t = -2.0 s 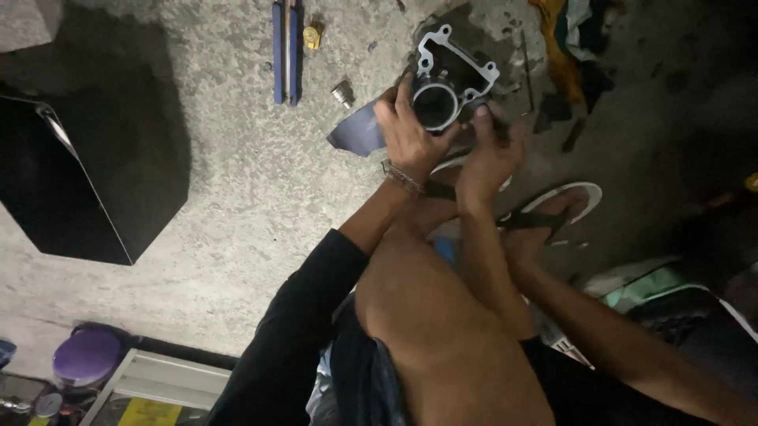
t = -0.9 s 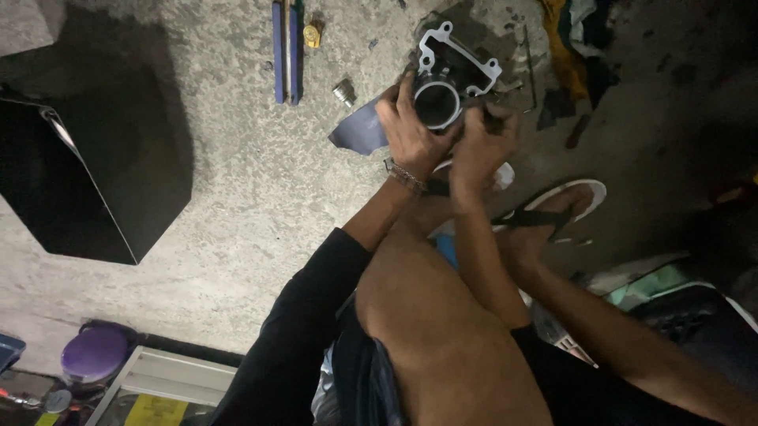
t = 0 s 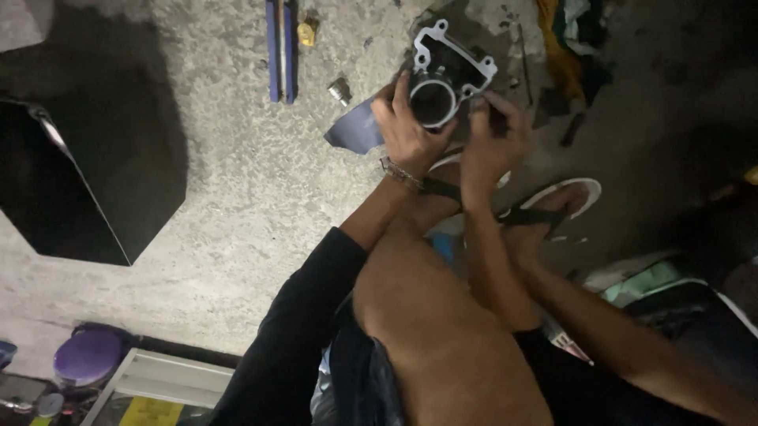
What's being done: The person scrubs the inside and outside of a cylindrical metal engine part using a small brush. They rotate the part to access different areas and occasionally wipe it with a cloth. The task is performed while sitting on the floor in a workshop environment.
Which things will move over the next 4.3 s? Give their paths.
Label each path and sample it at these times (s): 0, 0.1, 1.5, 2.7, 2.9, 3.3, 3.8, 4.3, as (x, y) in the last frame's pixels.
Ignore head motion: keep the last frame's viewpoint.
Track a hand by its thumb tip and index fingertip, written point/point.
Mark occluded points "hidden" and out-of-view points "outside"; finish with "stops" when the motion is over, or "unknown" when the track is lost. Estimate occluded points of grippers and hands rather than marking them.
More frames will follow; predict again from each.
metal engine cylinder block: (445, 79) (448, 79) (448, 77) (447, 78) (448, 79) (445, 76) (446, 77) (459, 57)
left hand: (457, 109)/(402, 74) (459, 102)/(405, 75) (459, 109)/(405, 74) (457, 106)/(403, 75) (455, 105)/(404, 74) (454, 108)/(401, 72) (455, 110)/(403, 71) (456, 111)/(416, 51)
right hand: (479, 107)/(485, 98) (478, 104)/(486, 92) (468, 105)/(472, 104) (464, 123)/(466, 110) (464, 115)/(465, 99) (465, 109)/(465, 105) (464, 112)/(465, 106) (478, 96)/(474, 89)

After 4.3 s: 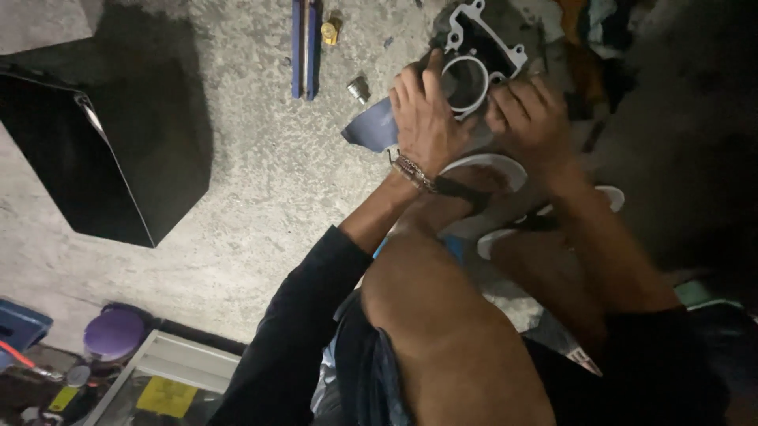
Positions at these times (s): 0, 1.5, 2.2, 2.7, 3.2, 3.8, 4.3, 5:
metal engine cylinder block: (477, 59) (471, 68) (467, 72) stops
small folded sandpaper piece: (494, 88) (512, 89) (495, 101) (478, 100) (482, 99) (480, 100) (465, 120) (460, 122)
left hand: (473, 113)/(435, 53) (467, 116)/(433, 58) (463, 119)/(425, 63) (466, 110)/(419, 63) (469, 117)/(422, 66) (472, 111)/(420, 66) (460, 111)/(423, 62) (454, 109)/(419, 63)
right hand: (496, 98)/(492, 90) (499, 100)/(517, 55) (496, 114)/(502, 94) (474, 110)/(481, 104) (482, 118)/(480, 100) (481, 124)/(478, 100) (468, 143)/(462, 121) (464, 144)/(456, 122)

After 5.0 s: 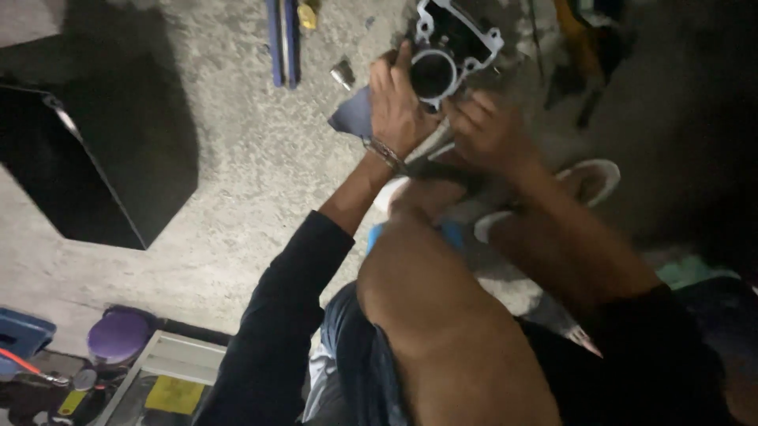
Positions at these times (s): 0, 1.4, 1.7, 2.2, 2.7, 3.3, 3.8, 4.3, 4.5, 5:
metal engine cylinder block: (448, 50) (469, 57) (469, 57) (467, 54) (468, 47) (472, 45) (470, 47) (467, 45) stops
small folded sandpaper piece: (448, 104) (471, 119) (461, 132) (526, 63) (521, 24) (520, 12) (509, 9) outside outside (510, 3)
left hand: (442, 92)/(403, 44) (472, 132)/(460, 115) (455, 133)/(451, 128) (484, 37)/outside (479, 27)/outside (481, 25)/outside (480, 33)/outside (479, 31)/outside (479, 30)/outside (476, 23)/outside
right hand: (453, 127)/(443, 104) (464, 137)/(479, 121) (466, 141)/(468, 136) (524, 71)/(529, 66) (519, 28)/(529, 46) (541, 19)/(562, 22) (501, 12)/(528, 21) outside outside (505, 4)/outside

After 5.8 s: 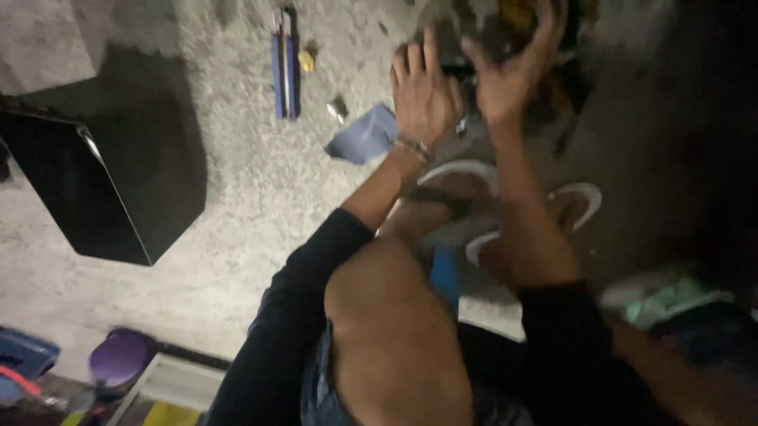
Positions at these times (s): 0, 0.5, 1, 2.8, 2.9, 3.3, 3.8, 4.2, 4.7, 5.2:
small folded sandpaper piece: (469, 43) (544, 19) (475, 60) (465, 52) (471, 52) (485, 53) (490, 78) (494, 96) (478, 109) (477, 109)
left hand: (450, 81)/(427, 27) (451, 83)/(428, 26) (453, 85)/(429, 29) (451, 93)/(427, 43) (452, 93)/(427, 48) (451, 94)/(424, 44) (453, 87)/(423, 34) (449, 83)/(422, 33) (447, 74)/(428, 42) (448, 79)/(429, 43)
right hand: (461, 41)/(541, 8) (541, 24)/(550, 14) (469, 60)/(478, 57) (460, 55)/(481, 50) unknown

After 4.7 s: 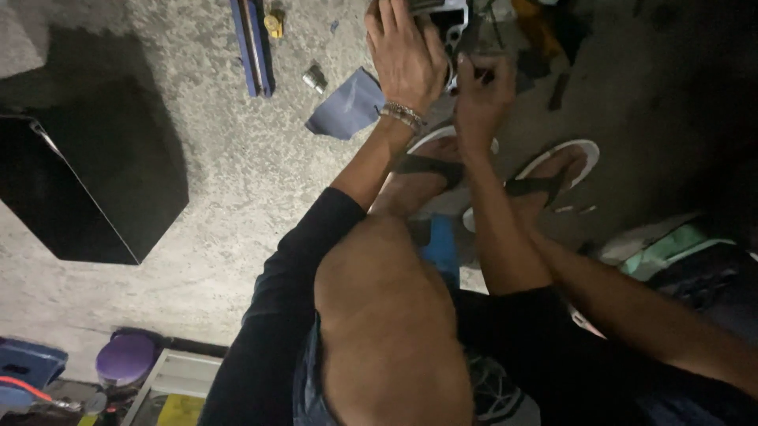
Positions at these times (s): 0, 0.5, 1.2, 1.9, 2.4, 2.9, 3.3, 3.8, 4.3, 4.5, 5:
metal engine cylinder block: (426, 43) (431, 47) (430, 42) (434, 35) (416, 22) (400, 22) (396, 16) stops
small folded sandpaper piece: (465, 58) (465, 60) (460, 48) (470, 96) (484, 61) (450, 40) (447, 52) (450, 46) (497, 81) (465, 98) (438, 97)
left hand: (430, 21)/outside (431, 27)/outside (421, 26)/outside (446, 96)/outside (458, 78)/(382, 0) (440, 67)/outside (442, 58)/outside (438, 60)/outside (434, 88)/(346, 9) (419, 102)/(386, 64) (414, 89)/(386, 50)
right hand: (463, 62)/(473, 69) (463, 62)/(474, 67) (460, 59)/(465, 51) (477, 90)/(480, 83) (486, 56)/(489, 59) (447, 44)/(458, 47) (441, 54)/(452, 59) (446, 44)/(457, 57) (492, 84)/(493, 77) (459, 98)/(468, 94) (473, 102)/(476, 91)

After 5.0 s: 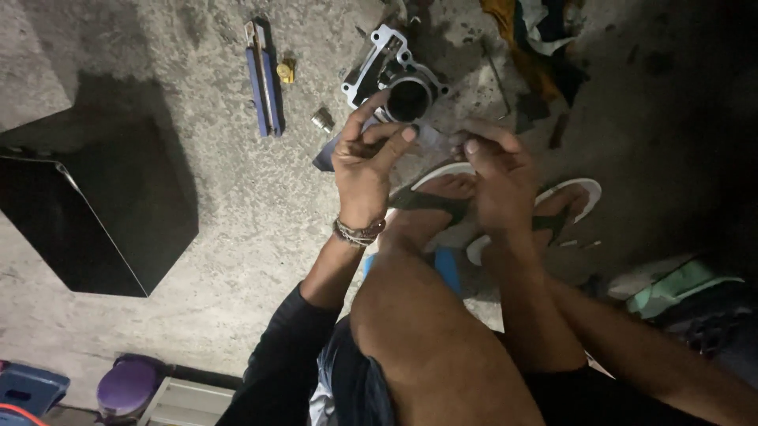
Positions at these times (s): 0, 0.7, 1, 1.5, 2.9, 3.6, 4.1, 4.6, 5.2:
metal engine cylinder block: (396, 80) (396, 80) (396, 80) (396, 80) (385, 71) (383, 72) (382, 76) (383, 69) (382, 67)
small folded sandpaper piece: (436, 138) (417, 162) (412, 174) (468, 120) (447, 75) (445, 78) (443, 78) (446, 73) (473, 71)
left hand: (412, 133)/(384, 97) (413, 161)/(378, 113) (413, 180)/(385, 129) (413, 83)/(369, 46) (394, 42)/(364, 7) (396, 45)/(364, 9) (396, 46)/(363, 14) (396, 45)/(367, 13) (396, 44)/(363, 6)
right hand: (470, 142)/(473, 131) (421, 177)/(432, 158) (412, 179)/(418, 171) (457, 125)/(464, 110) (458, 77)/(447, 71) (454, 80)/(444, 74) (463, 84)/(443, 75) (465, 84)/(446, 74) (476, 79)/(483, 74)

